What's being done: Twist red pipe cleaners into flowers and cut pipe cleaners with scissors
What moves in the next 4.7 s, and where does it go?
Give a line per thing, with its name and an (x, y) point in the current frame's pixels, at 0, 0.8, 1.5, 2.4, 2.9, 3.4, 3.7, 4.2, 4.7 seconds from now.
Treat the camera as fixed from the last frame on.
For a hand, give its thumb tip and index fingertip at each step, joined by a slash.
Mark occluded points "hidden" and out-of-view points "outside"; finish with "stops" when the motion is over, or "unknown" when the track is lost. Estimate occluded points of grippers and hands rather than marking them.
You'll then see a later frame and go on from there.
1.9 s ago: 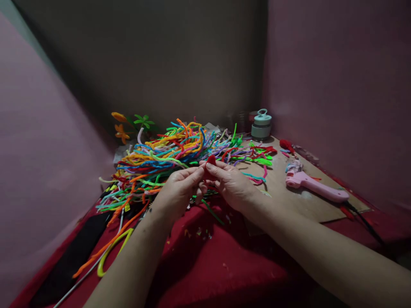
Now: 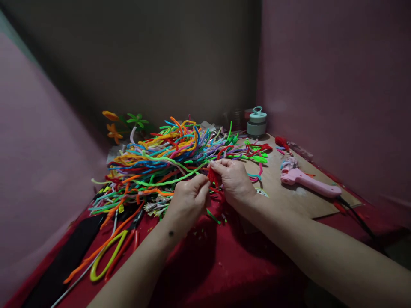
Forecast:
red pipe cleaner petal: (213, 176) (211, 174) (209, 173) (209, 170) (207, 170) (203, 173) (200, 178) (201, 187) (207, 181)
left hand: (211, 183)/(211, 197) (213, 183)/(207, 187) (209, 177)/(206, 181) (205, 176)/(204, 173) (206, 180)/(213, 180) (200, 181)/(205, 180) (197, 189)/(204, 192) (197, 191)/(201, 191) (205, 195)/(211, 185)
right hand: (209, 162)/(212, 170) (210, 161)/(211, 169) (208, 163)/(209, 171) (205, 165)/(210, 168) (203, 167)/(207, 169) (201, 183)/(201, 180) (201, 187)/(201, 185) (201, 191)/(201, 191) (203, 191)/(200, 189)

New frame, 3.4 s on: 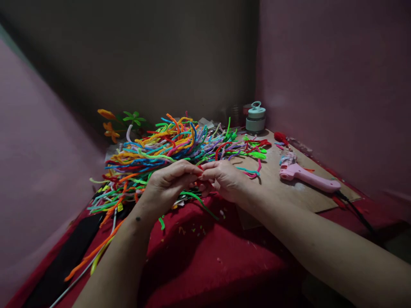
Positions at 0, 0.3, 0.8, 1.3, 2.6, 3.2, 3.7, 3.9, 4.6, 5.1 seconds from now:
red pipe cleaner petal: (200, 170) (197, 175) (198, 184) (205, 179) (202, 164) (202, 165) (205, 169) (205, 167) (207, 164) (207, 162)
left hand: (197, 178)/(202, 178) (194, 186)/(201, 189) (194, 188)/(198, 188) (203, 192)/(209, 182) (199, 174)/(199, 167) (211, 179)/(211, 179) (206, 185)/(200, 191) (206, 183)/(200, 189) (208, 178)/(206, 175) (209, 173)/(206, 181)
right hand: (198, 180)/(198, 177) (198, 185)/(198, 182) (199, 189)/(199, 188) (200, 188)/(198, 186) (200, 170)/(200, 164) (201, 167)/(203, 166) (202, 165)/(207, 167) stops

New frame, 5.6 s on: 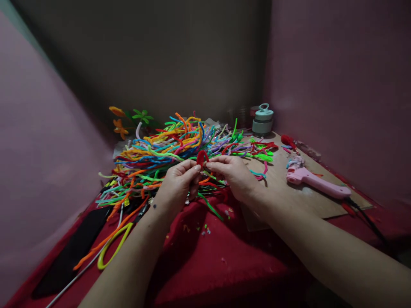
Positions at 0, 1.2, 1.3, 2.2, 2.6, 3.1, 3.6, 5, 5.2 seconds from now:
left hand: (204, 167)/(201, 173) (207, 172)/(205, 171) (207, 173)/(206, 172) (208, 174)/(207, 172) (208, 175)/(207, 173) (208, 177)/(208, 177) (208, 175)/(208, 173) stops

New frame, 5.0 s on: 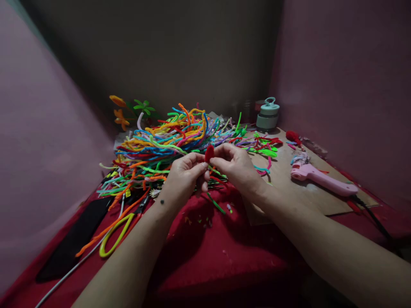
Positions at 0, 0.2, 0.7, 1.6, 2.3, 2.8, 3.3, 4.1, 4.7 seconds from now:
red pipe cleaner petal: (209, 153) (212, 154) (213, 156) (215, 159) (212, 158) (214, 161) (209, 153) (211, 151) (202, 159)
left hand: (211, 165)/(211, 163) (213, 165)/(213, 164) (211, 167)/(213, 170) (211, 169)/(212, 170) (209, 165)/(209, 171) (215, 166)/(211, 174) (209, 162)/(208, 168) (211, 161)/(208, 169) (208, 162)/(206, 165)
right hand: (211, 159)/(211, 161) (210, 154)/(212, 159) (212, 156)/(215, 160) (214, 167)/(214, 166) (211, 167)/(213, 167) (213, 153)/(216, 156) (210, 159)/(214, 164) (208, 158)/(205, 162) (200, 170)/(208, 177)

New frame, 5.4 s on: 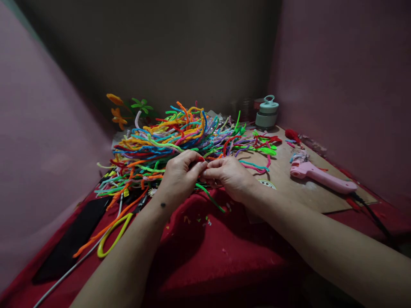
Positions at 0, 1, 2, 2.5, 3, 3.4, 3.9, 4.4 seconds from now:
red pipe cleaner petal: (204, 163) hidden (203, 169) (200, 172) (204, 170) (207, 156) (211, 153) (212, 158)
right hand: (202, 176)/(206, 180) (202, 171)/(204, 176) (202, 178)/(209, 180) (202, 181)/(209, 184) (202, 177)/(209, 180) (205, 165)/(209, 169) (209, 161)/(213, 164) (206, 165)/(215, 167)

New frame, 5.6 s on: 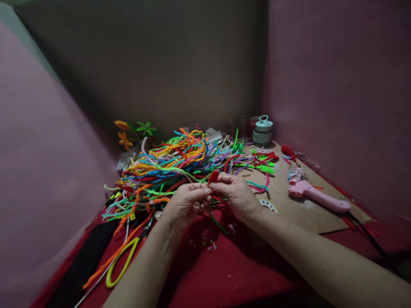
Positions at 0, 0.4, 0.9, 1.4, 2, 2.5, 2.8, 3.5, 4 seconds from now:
red pipe cleaner petal: (214, 178) (217, 178) (219, 175) (219, 177) (216, 176) (222, 178) (221, 177) (215, 178) (237, 163)
left hand: (212, 191)/(210, 194) (213, 190)/(211, 196) (209, 184)/(216, 193) (215, 191)/(216, 198) (212, 189)/(215, 195) (214, 191)/(214, 199) (216, 190)/(216, 195) (212, 185)/(213, 191) (229, 170)/(226, 178)
right hand: (210, 185)/(211, 187) (211, 186)/(218, 188) (212, 181)/(214, 183) (211, 183)/(215, 185) (213, 183)/(212, 182) (214, 179)/(214, 181) (215, 180)/(215, 180) (220, 170)/(217, 179) (203, 217)/(206, 225)

